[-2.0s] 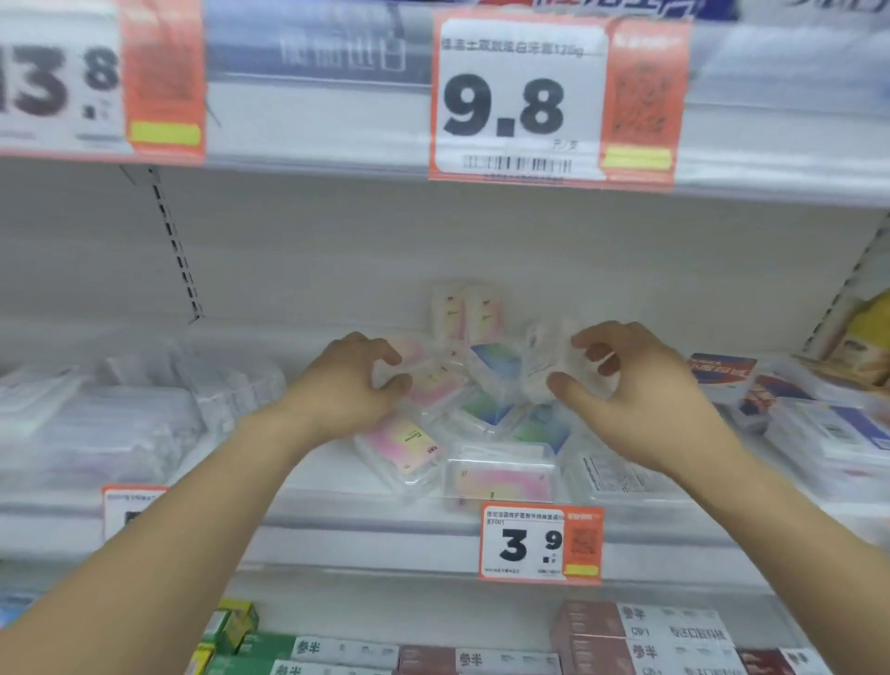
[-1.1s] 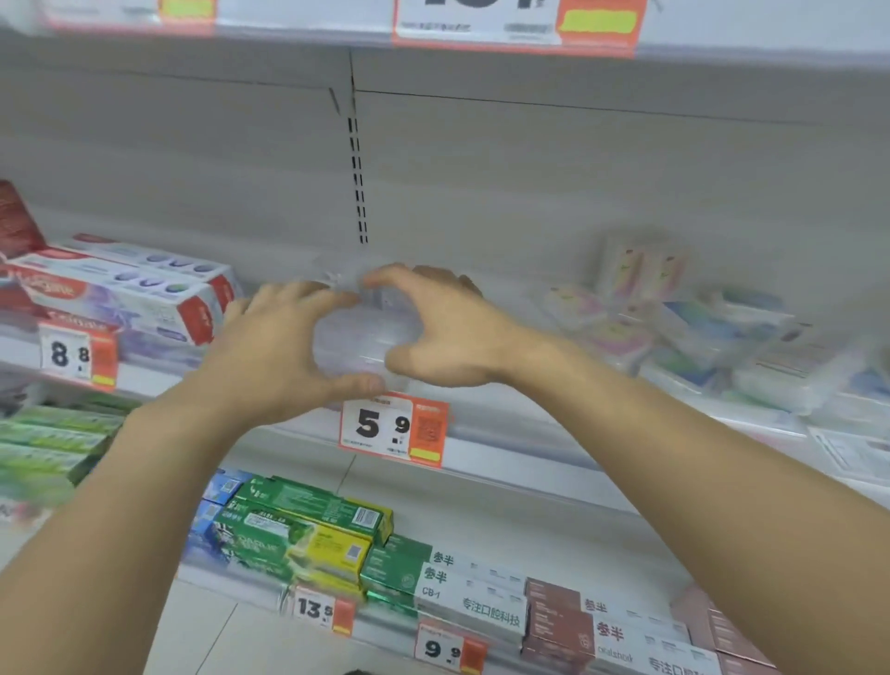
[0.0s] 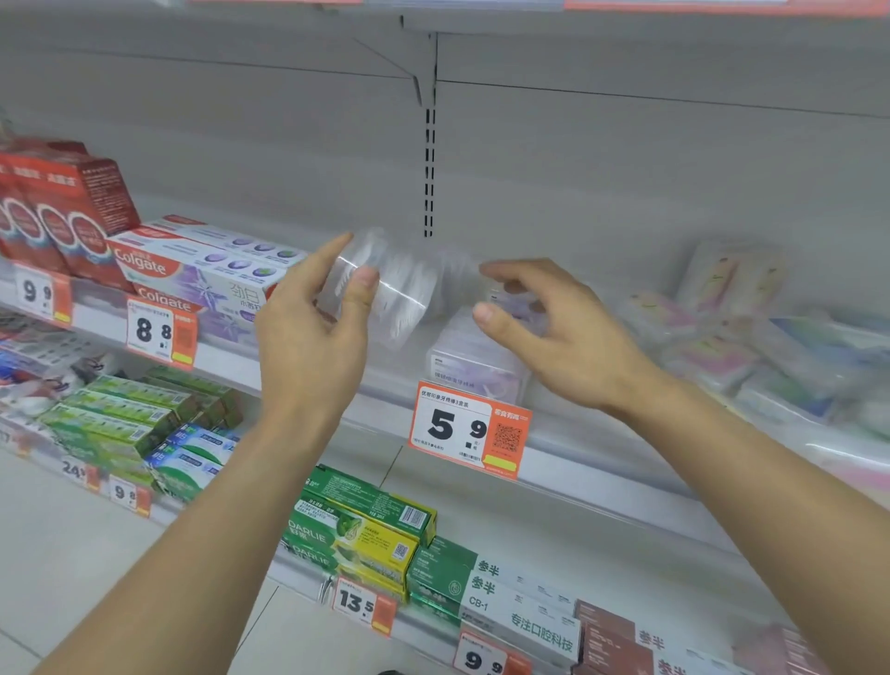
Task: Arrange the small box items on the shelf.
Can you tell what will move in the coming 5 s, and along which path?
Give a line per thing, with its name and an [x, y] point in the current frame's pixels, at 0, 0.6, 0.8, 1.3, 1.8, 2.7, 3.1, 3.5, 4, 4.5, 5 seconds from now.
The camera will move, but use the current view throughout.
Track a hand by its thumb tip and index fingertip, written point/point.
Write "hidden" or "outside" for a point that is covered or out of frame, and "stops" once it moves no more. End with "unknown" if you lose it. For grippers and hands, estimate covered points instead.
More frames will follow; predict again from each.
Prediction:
stack of purple floss boxes: [477, 359] [477, 359] [477, 359] [477, 359] [477, 359] [487, 355] [515, 364] stops
stack of purple floss boxes: [382, 290] [401, 261] [381, 238] [375, 305] [382, 330] [410, 341] [429, 345] [421, 344] stops
purple floss box: hidden hidden hidden hidden hidden hidden [514, 304] [535, 284] [525, 316] [525, 316] [524, 294]
purple floss box: [432, 277] [432, 277] [432, 277] [432, 277] [432, 277] [432, 277] [432, 277] [441, 271] [433, 228] [447, 258] [461, 291]
left hand: [369, 261]/[350, 227] [369, 229]/[342, 237] [350, 231]/[342, 242] [399, 334]/[406, 329] [399, 359]/[376, 261] [419, 379]/[417, 317] [440, 350]/[441, 315] [446, 222]/[428, 208] [423, 197]/[390, 185] [429, 198]/[428, 218] [444, 276]/[449, 273]
right hand: [476, 311]/[479, 272] [435, 267]/[439, 213] [425, 259]/[449, 219] [389, 291]/[345, 235] [389, 316]/[389, 280] [466, 391]/[468, 310] [518, 303]/[526, 256] [533, 273]/[543, 262] [483, 218]/[491, 196] [452, 235]/[464, 224] [514, 300]/[518, 279]

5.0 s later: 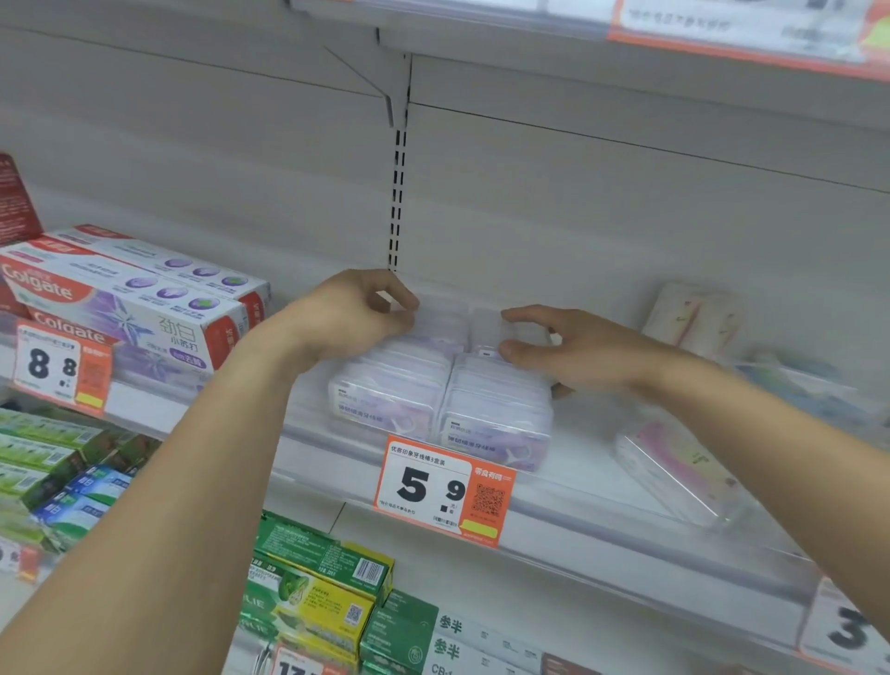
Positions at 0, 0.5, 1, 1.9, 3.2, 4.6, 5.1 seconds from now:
pink-yellow floss box: [679, 470] [679, 470] [679, 470] [700, 484] [832, 494] [823, 484] [837, 515]
pink-yellow floss box: hidden hidden hidden [876, 553] [866, 482] outside outside
left hand: [417, 311]/[422, 308] [402, 314]/[426, 301] [413, 315]/[429, 303] [836, 501]/[736, 425] [851, 517]/[874, 436] [823, 483]/[817, 416] [887, 573]/[816, 486]
right hand: [494, 342]/[494, 317] [497, 358]/[507, 327] [496, 358]/[506, 333] outside outside outside outside

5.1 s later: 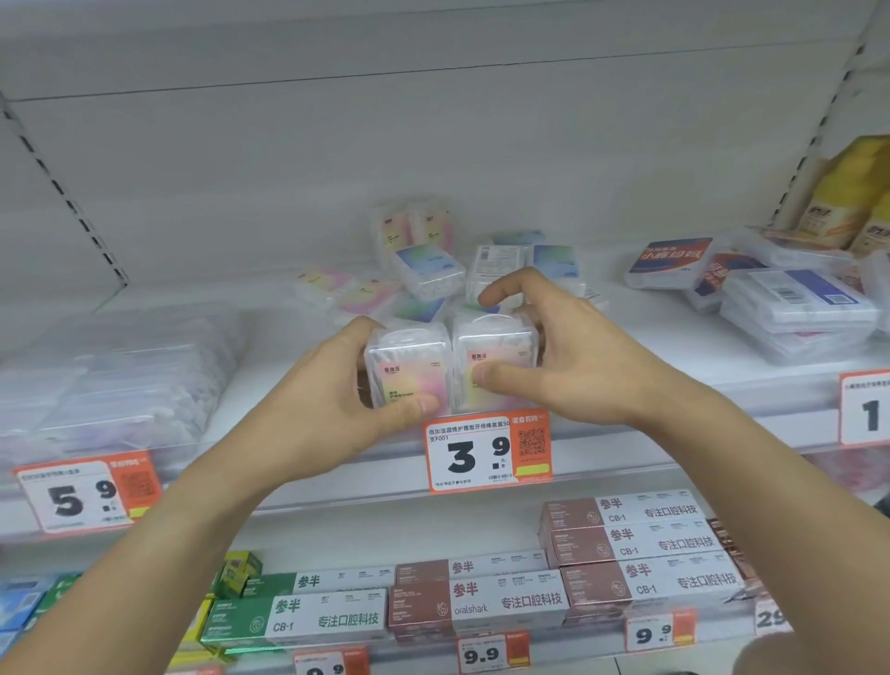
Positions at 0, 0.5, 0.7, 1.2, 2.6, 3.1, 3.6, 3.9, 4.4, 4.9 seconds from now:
pink-yellow floss box: [410, 373] [411, 369] [392, 385] stops
pink-yellow floss box: [494, 362] [496, 363] [496, 363] [471, 369] stops
blue-green floss box: [427, 270] [427, 270] [427, 270] [427, 270] [502, 252] [548, 323] [552, 356] stops
blue-green floss box: [556, 264] [556, 264] [556, 264] [556, 264] [571, 271] [651, 325] [638, 353] stops
blue-green floss box: hidden hidden hidden hidden hidden hidden hidden hidden [442, 268] [421, 285]
blue-green floss box: hidden [571, 355] [571, 355] [596, 331] hidden hidden [565, 287] stops
left hand: [442, 405]/[410, 354] [447, 401]/[404, 313] [482, 346]/[448, 285] [467, 373]/[452, 325] [531, 223]/[524, 172] [589, 309]/[578, 261] [596, 327]/[564, 320] [598, 348]/[560, 334] [475, 179]/[466, 221] [398, 319]/[384, 251]
right hand: [477, 367]/[480, 301] [529, 272]/[508, 281] [563, 318]/[545, 309] [576, 323]/[581, 288] [588, 291]/[592, 251] [643, 273]/[647, 259] [618, 318]/[598, 319] [612, 337]/[592, 323] [588, 216]/[589, 215] [437, 331]/[404, 256]

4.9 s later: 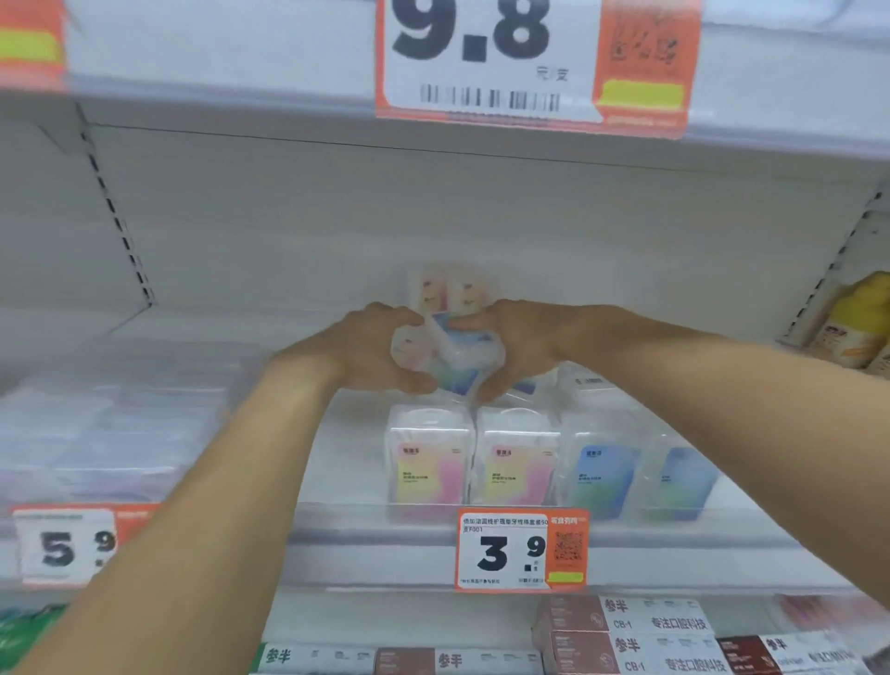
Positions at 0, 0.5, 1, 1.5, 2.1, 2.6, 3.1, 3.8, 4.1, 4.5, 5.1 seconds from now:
pink-yellow floss box: hidden [520, 328] [510, 331] [493, 324] [503, 345] [495, 384] [497, 388] [516, 401] stops
blue-green floss box: [459, 355] [435, 319] [414, 310] [390, 306] [403, 293] [474, 296] [601, 336] [592, 405] stops
blue-green floss box: hidden [518, 376] [518, 376] [518, 376] [518, 376] [518, 376] [518, 376] [518, 376] [518, 376] [518, 376] [498, 358]
left hand: [433, 387]/[424, 315] [437, 315]/[438, 306] [398, 256]/[389, 288] [385, 221]/[421, 296] [404, 269]/[402, 250] [480, 267]/[476, 236] [534, 366]/[519, 376] [556, 397]/[522, 418] [555, 395]/[522, 422] [438, 337]/[433, 328] [404, 376]/[401, 336]
right hand: [470, 404]/[442, 322] [509, 289]/[502, 292] [512, 340]/[515, 301] [491, 303]/[509, 274] [495, 334]/[498, 310] [492, 313]/[497, 270] [591, 330]/[597, 280] [581, 394]/[578, 408] [584, 400]/[576, 407] [516, 348]/[507, 338] [491, 385]/[489, 342]

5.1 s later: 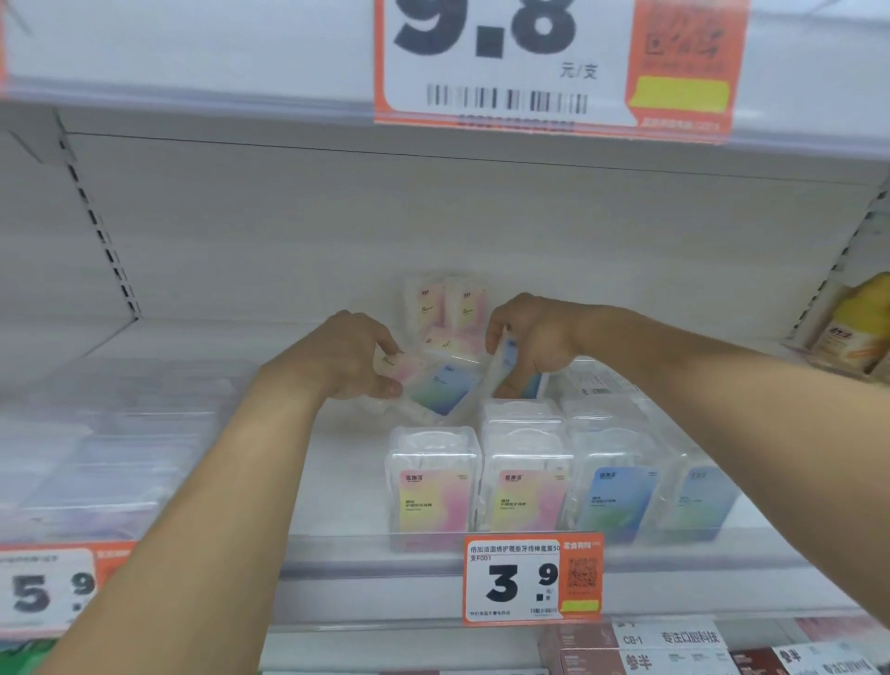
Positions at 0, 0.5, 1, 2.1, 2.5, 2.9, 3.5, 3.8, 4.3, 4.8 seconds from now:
pink-yellow floss box: [399, 367] [371, 372] [399, 283] [430, 396] [432, 422] hidden hidden hidden [431, 418] [431, 418]
blue-green floss box: [501, 369] [526, 329] [599, 283] [697, 289] [670, 321] [701, 368] [692, 426] stops
blue-green floss box: [602, 383] [602, 383] [602, 383] [602, 383] [602, 383] [602, 383] [602, 383] [595, 383] [585, 384] [524, 357]
left hand: [403, 391]/[399, 348] [376, 352]/[350, 335] [401, 292]/[369, 265] [438, 400]/[449, 366] [497, 396]/[469, 413] [677, 421]/[613, 367] [695, 458]/[642, 422] [695, 449]/[653, 408] [463, 316]/[458, 319] [456, 403]/[410, 407]
right hand: [494, 399]/[490, 352] [527, 322]/[518, 275] [625, 240]/[636, 224] [726, 235]/[702, 263] [681, 273]/[676, 293] [700, 332]/[696, 327] [673, 412]/[638, 426] [692, 393]/[652, 411] [585, 399]/[582, 368] [515, 367]/[538, 367]

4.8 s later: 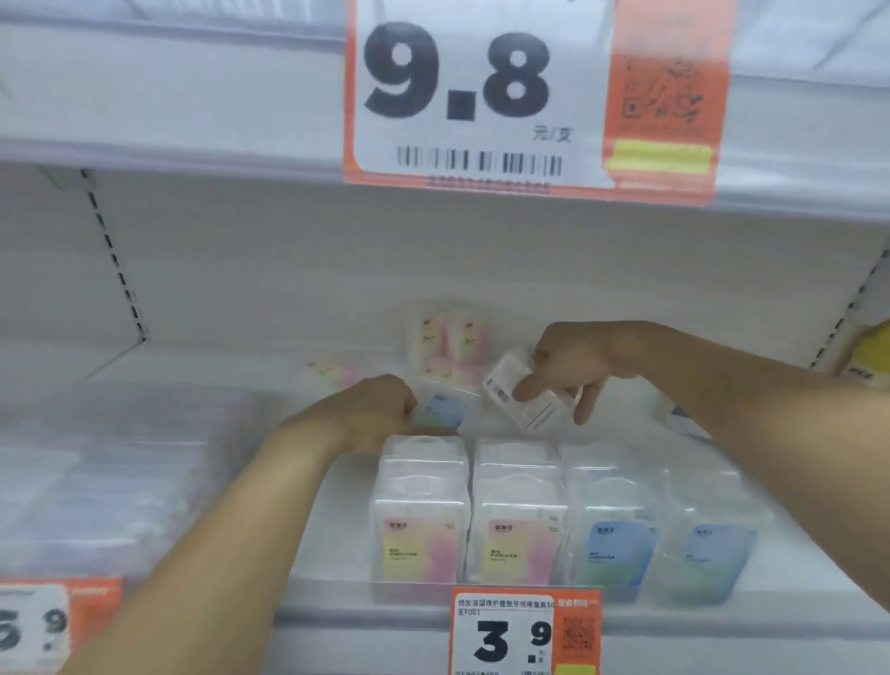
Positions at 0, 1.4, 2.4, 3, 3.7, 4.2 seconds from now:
blue-green floss box: [439, 412] [485, 330] [533, 330] [558, 413] [577, 433] [580, 441]
blue-green floss box: [524, 391] [600, 305] [620, 309] [642, 409] [672, 445] [670, 442]
left hand: [452, 438]/[406, 440] [507, 341]/[498, 265] [558, 310]/[552, 253] [567, 404]/[582, 384] [624, 421]/[591, 445] [635, 423]/[591, 449]
right hand: [514, 403]/[539, 402] [616, 274]/[617, 240] [600, 364]/[615, 242] [651, 409]/[643, 378] [640, 416]/[656, 449] [636, 417]/[646, 450]

